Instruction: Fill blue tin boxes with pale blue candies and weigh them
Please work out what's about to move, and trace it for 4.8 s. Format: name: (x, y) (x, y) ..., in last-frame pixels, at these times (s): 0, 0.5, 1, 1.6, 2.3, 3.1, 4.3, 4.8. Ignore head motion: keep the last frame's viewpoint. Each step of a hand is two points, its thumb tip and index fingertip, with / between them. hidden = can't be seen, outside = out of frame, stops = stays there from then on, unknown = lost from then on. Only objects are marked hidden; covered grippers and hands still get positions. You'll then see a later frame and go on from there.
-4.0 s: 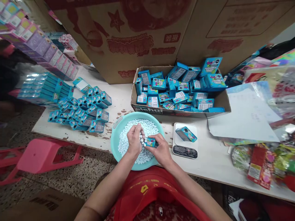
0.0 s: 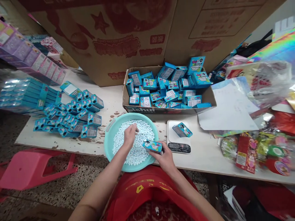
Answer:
blue candy tin: (153, 147) (161, 149) (181, 149) (202, 151) (210, 158) (206, 159) (189, 135) (186, 134)
blue candy tin: (182, 130) (182, 130) (182, 130) (182, 130) (182, 130) (181, 129) (159, 118) (97, 121)
left hand: (137, 124)/(137, 132) (140, 132)/(139, 137) (172, 109)/(168, 117) (192, 107)/(187, 115) (172, 118)/(170, 125) (187, 127)/(183, 123) (161, 118)/(159, 118) (101, 121)/(96, 119)
right hand: (149, 151)/(154, 145) (158, 153)/(163, 147) (177, 151)/(182, 147) (199, 150)/(202, 150) (205, 157)/(211, 158) (202, 158)/(207, 158) (186, 134)/(191, 133) (189, 143)/(194, 139)

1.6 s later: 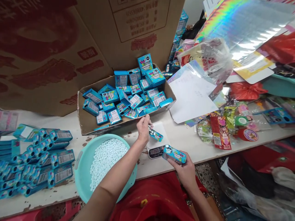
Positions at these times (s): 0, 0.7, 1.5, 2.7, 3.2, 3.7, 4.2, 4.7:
blue candy tin: (175, 155) (183, 160) (180, 162) (162, 139) (159, 139) stops
blue candy tin: (155, 134) (155, 134) (155, 134) (128, 134) (61, 163) (71, 161) stops
left hand: (149, 115)/(149, 123) (135, 133)/(136, 141) (155, 134)/(152, 130) (120, 140)/(121, 138) (56, 169)/(53, 166) (67, 164)/(65, 168) (152, 137)/(150, 132) (150, 136)/(152, 136)
right hand: (169, 158)/(175, 153) (177, 162)/(184, 159) (174, 165)/(181, 161) (157, 142)/(163, 137) (162, 150)/(168, 141) (164, 160)/(168, 155) (167, 155)/(170, 150) (172, 154)/(175, 151)

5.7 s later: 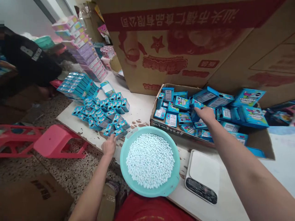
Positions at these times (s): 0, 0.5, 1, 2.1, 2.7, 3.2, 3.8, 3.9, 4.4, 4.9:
blue candy tin: (198, 109) (197, 136) (182, 162) (172, 195) (163, 166) (162, 167) (162, 164) (163, 164) (166, 163) (180, 172)
left hand: (116, 136)/(114, 136) (152, 150)/(148, 144) (157, 165)/(157, 164) (150, 145)/(151, 149) (155, 144)/(156, 146) (155, 142)/(156, 150) (158, 145)/(159, 149) (158, 145)/(159, 149) (163, 146)/(166, 149) (169, 158)/(167, 154)
right hand: (193, 109)/(197, 111) (197, 139)/(203, 131) (186, 164)/(185, 155) (180, 179)/(166, 168) (157, 167)/(162, 160) (156, 168)/(161, 161) (156, 166)/(161, 158) (157, 164)/(162, 158) (160, 161)/(164, 156) (175, 173)/(181, 166)

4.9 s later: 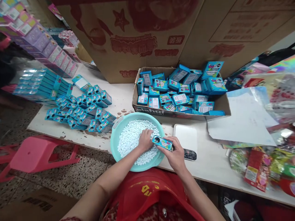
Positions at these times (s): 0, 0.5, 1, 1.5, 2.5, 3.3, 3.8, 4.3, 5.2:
blue candy tin: (163, 143) (156, 142) (148, 143) (151, 144) (148, 143) (150, 144) (187, 140) (190, 134) (190, 134)
blue candy tin: hidden hidden hidden hidden hidden hidden hidden (194, 107) (182, 149)
left hand: (156, 136)/(154, 134) (140, 131)/(140, 135) (135, 125)/(136, 129) (141, 126)/(141, 129) (142, 126)/(141, 128) (144, 126)/(141, 129) (151, 125)/(152, 125) (203, 113)/(197, 109) (142, 133)/(137, 126)
right hand: (159, 145)/(164, 139) (152, 144)/(156, 138) (142, 144)/(146, 137) (145, 146)/(148, 139) (143, 146)/(146, 139) (145, 148)/(148, 139) (187, 140)/(191, 135) (199, 139)/(205, 135) (191, 144)/(186, 133)

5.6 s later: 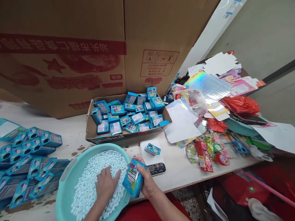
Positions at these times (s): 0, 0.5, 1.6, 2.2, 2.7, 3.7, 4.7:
blue candy tin: (134, 178) (128, 181) (124, 189) (127, 189) (123, 190) (126, 190) (126, 177)
handful of pale blue candies: hidden (116, 172) (114, 173) (115, 171) (114, 172) (109, 180) (100, 176)
left hand: (117, 170)/(110, 167) (119, 169)/(117, 169) (120, 170)/(117, 168) (119, 170)/(117, 168) (119, 170)/(117, 171) (114, 168)/(114, 170) (102, 163)/(103, 165)
right hand: (138, 165)/(135, 159) (129, 169)/(128, 161) (124, 177)/(125, 169) (126, 177)/(127, 169) (123, 178)/(124, 171) (126, 178)/(126, 171) (117, 191)/(123, 165)

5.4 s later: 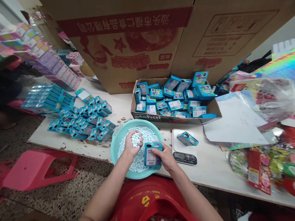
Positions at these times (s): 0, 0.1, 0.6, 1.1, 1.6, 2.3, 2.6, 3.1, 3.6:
blue candy tin: (153, 153) (153, 148) (151, 148) (150, 149) (150, 149) (149, 147) (149, 147) (156, 148) (155, 144)
handful of pale blue candies: (136, 139) (136, 139) (142, 141) (142, 144) (142, 145) (144, 145) (146, 143) hidden hidden
left hand: (137, 131)/(137, 132) (137, 129)/(137, 131) (142, 130)/(141, 133) (142, 130)/(142, 131) (143, 131)/(143, 133) (145, 131)/(144, 133) (146, 131)/(146, 133) (141, 132)/(141, 134) (152, 150)/(149, 149)
right hand: (152, 149)/(153, 144) (148, 151)/(152, 143) (147, 150)/(149, 142) (145, 151)/(147, 143) (145, 150)/(148, 143) (144, 150)/(147, 142) (144, 151)/(147, 143) (151, 150)/(155, 142) (151, 147)/(155, 140)

